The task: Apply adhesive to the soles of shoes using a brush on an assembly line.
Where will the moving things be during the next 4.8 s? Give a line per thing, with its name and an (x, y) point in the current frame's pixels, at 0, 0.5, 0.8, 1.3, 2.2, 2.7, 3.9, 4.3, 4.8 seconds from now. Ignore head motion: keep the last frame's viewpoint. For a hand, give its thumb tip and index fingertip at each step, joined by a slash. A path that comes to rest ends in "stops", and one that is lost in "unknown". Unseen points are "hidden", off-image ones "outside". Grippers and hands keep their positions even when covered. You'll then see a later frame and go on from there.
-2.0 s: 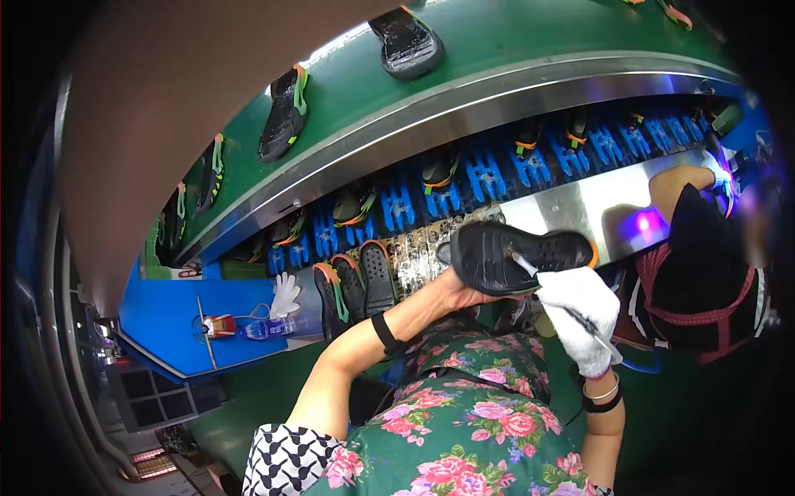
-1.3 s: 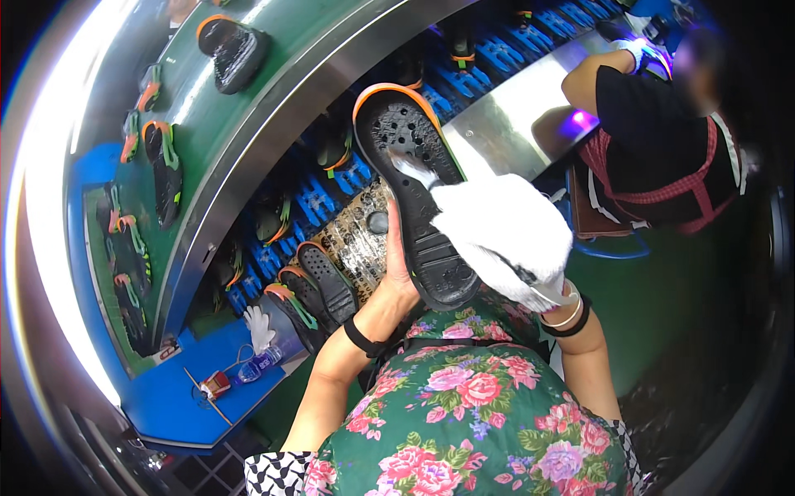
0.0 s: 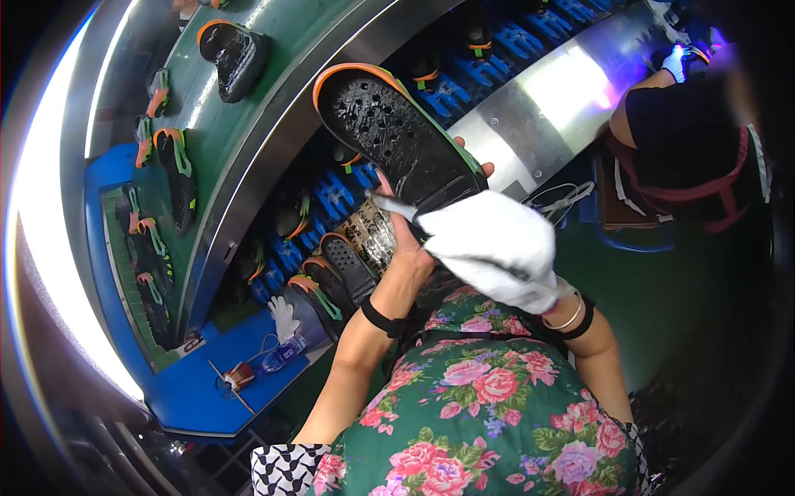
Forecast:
glue brush with feed tube: (420, 221) (443, 213) (456, 228) (464, 268) (478, 239) (485, 266) (477, 229) (554, 107) (549, 231)
black sole with orange and green trim: (400, 149) (384, 143) (386, 148) (398, 148) (503, 157) (517, 160) (463, 130) (486, 161) (447, 134)
left hand: (369, 169)/(446, 136) (354, 157)/(445, 121) (357, 159)/(443, 123) (357, 158)/(439, 124) (435, 151)/(476, 150) (449, 156)/(481, 159) (401, 120)/(477, 127) (450, 151)/(507, 162) (376, 145)/(471, 137)
right hand: (454, 247)/(441, 235) (460, 254)/(448, 244) (469, 263)/(465, 256) (483, 289)/(479, 276) (498, 277)/(484, 267) (506, 289)/(490, 285) (494, 246)/(490, 237) (559, 134)/(550, 117) (566, 249)/(576, 237)

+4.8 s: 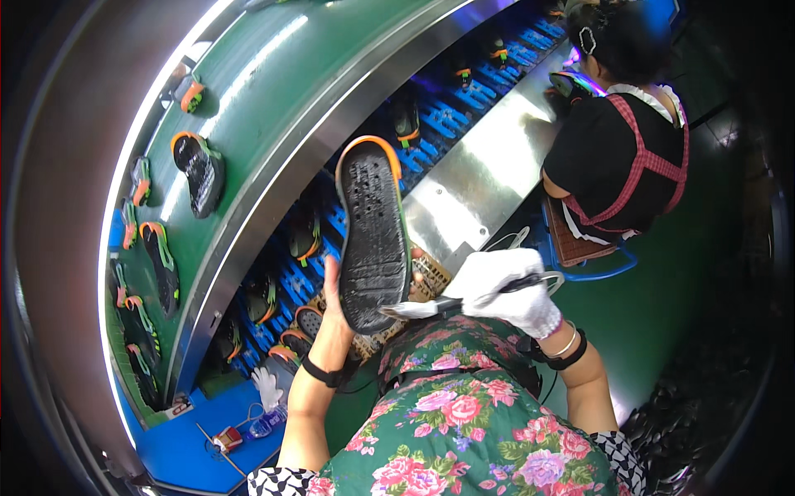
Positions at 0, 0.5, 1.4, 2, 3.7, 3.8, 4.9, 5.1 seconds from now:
glue brush with feed tube: (447, 304) (474, 251) (512, 219) (538, 208) (401, 267) (398, 270) (327, 274) (329, 261)
black sole with orange and green trim: (373, 236) (275, 81) (219, 132) stops
black sole with orange and green trim: hidden outside outside outside (373, 292) (374, 294) (353, 296) (357, 292)
left hand: (318, 251)/(394, 233) (242, 109)/(293, 73) outside outside (385, 330)/(391, 284) (387, 329)/(394, 283) (310, 300)/(351, 266) (316, 303)/(365, 267)
right hand: (465, 315)/(469, 304) (484, 256)/(480, 252) (523, 227)/(526, 215) (546, 217)/(548, 206) (435, 278)/(417, 275) (431, 282)/(411, 277) (354, 304)/(336, 289) (352, 307)/(330, 285)

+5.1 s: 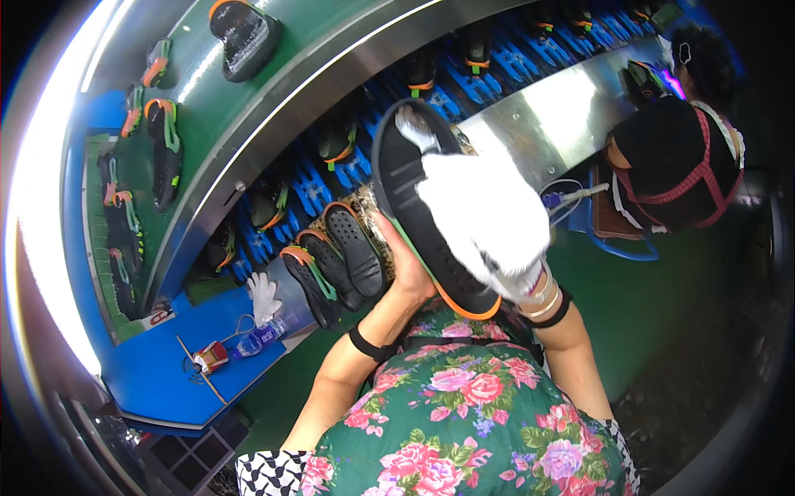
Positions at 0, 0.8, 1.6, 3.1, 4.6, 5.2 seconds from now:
glue brush with feed tube: (435, 156) (417, 204) (426, 237) (453, 245) (466, 250) (470, 258)
black sole with orange and green trim: (422, 208) (399, 189) (398, 192) (394, 176) (397, 159) (409, 152)
left hand: (367, 213)/(428, 182) (356, 217)/(426, 196) (351, 213)/(429, 198) (344, 186)/(420, 172) (352, 176)/(424, 166) (362, 174)/(436, 163)
right hand: (448, 222)/(430, 187) (432, 261)/(420, 238) (449, 268)/(438, 249) (467, 269)/(466, 255) (479, 271)/(479, 261) (484, 277)/(485, 265)

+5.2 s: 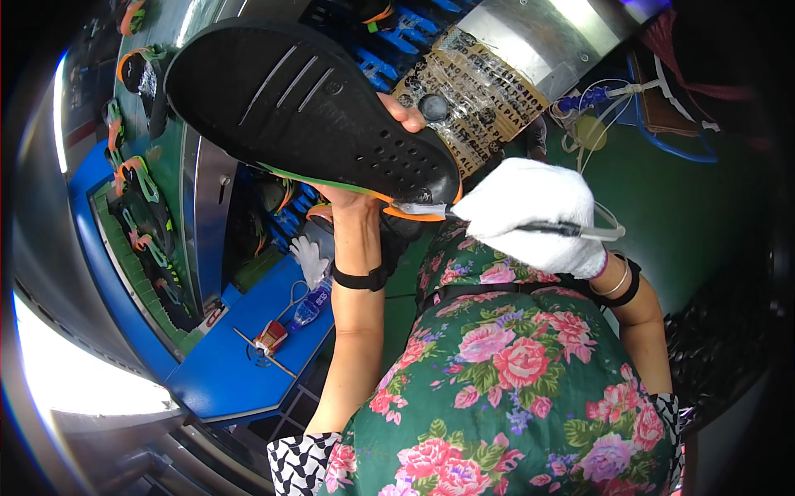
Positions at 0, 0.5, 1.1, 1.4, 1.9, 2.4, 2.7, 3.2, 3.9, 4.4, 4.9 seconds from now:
glue brush with feed tube: (457, 213) (466, 208) (464, 213) (470, 213) (488, 202) (475, 223) (481, 212) (485, 232) (492, 211) (497, 197) (534, 111)
black sole with orange and green trim: (313, 114) (322, 100) (344, 92) (347, 89) (324, 105) (323, 102) (329, 96) (391, 89) (466, 94) (494, 110) (473, 121)
left hand: (279, 161)/(376, 100) (287, 153)/(391, 94) (289, 137)/(396, 78) (289, 129)/(399, 79) (296, 143)/(402, 93) (289, 133)/(390, 89) (298, 134)/(401, 89) (306, 97)/(433, 67) (353, 51)/(490, 54) (443, 48)/(505, 90) (439, 101)/(491, 104)
right hand: (483, 235)/(479, 222) (495, 240)/(491, 233) (502, 255)/(483, 254) (502, 253)/(487, 253) (521, 245)/(513, 242) (509, 263)/(494, 265) (516, 246)/(507, 246) (518, 257)/(510, 249) (526, 246)/(509, 240) (529, 239)/(517, 237) (557, 136)/(551, 118)

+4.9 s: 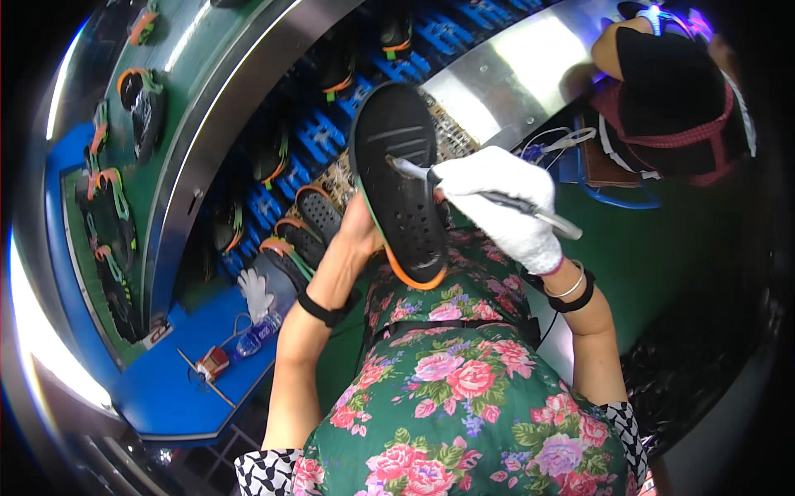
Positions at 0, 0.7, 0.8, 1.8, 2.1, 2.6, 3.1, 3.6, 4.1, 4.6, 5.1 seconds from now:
glue brush with feed tube: (437, 177) (430, 190) (427, 188) (400, 152) (376, 184) (400, 188) (393, 240) (405, 228) (402, 253) (403, 273) (406, 284)
black sole with orange and green trim: (400, 184) (390, 182) (390, 180) (374, 166) (359, 144) (337, 143) (333, 144) (334, 146) (357, 147) (400, 167) (419, 177)
left hand: (373, 164)/(417, 169) (335, 195)/(402, 174) (338, 192)/(410, 173) (335, 175)/(414, 149) (329, 165)/(401, 132) (302, 159)/(388, 112) (294, 157)/(371, 106) (274, 163)/(386, 112) (296, 153)/(399, 128) (335, 143)/(406, 143) (357, 151)/(402, 159)
right hand: (457, 198)/(450, 183) (451, 217)/(445, 202) (452, 216)/(444, 201) (418, 218)/(403, 188) (412, 229)/(399, 204) (419, 233)/(405, 213) (419, 267)/(409, 255) (427, 259)/(417, 249) (421, 293)/(403, 280) (429, 311)/(407, 301) (442, 313)/(415, 307)

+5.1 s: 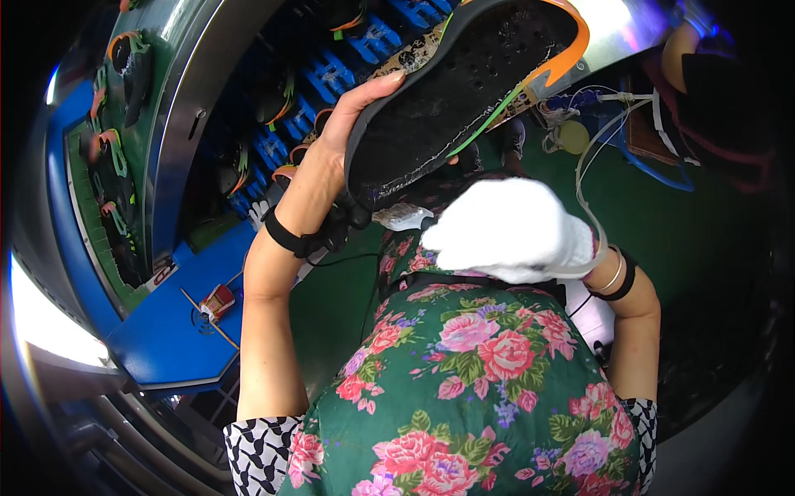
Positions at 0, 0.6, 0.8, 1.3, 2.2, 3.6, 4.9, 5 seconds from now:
glue brush with feed tube: (430, 224) (413, 222) (416, 188) (501, 19) (576, 106) (587, 51) (634, 47) (639, 49)
black sole with orange and green trim: (453, 102) (410, 78) (405, 64) (425, 87) (270, 56) hidden hidden hidden
left hand: (379, 69)/(433, 82) (331, 47)/(426, 48) (335, 43)/(431, 47) (371, 81)/(447, 91) (288, 105)/(327, 46) unknown
right hand: (468, 262)/(440, 253) (444, 238)/(431, 228) (444, 197)/(440, 187) (497, 64)/(481, 34) (595, 120)/(601, 99) (605, 67)/(606, 64) (649, 65)/(651, 63) (653, 66)/(658, 63)

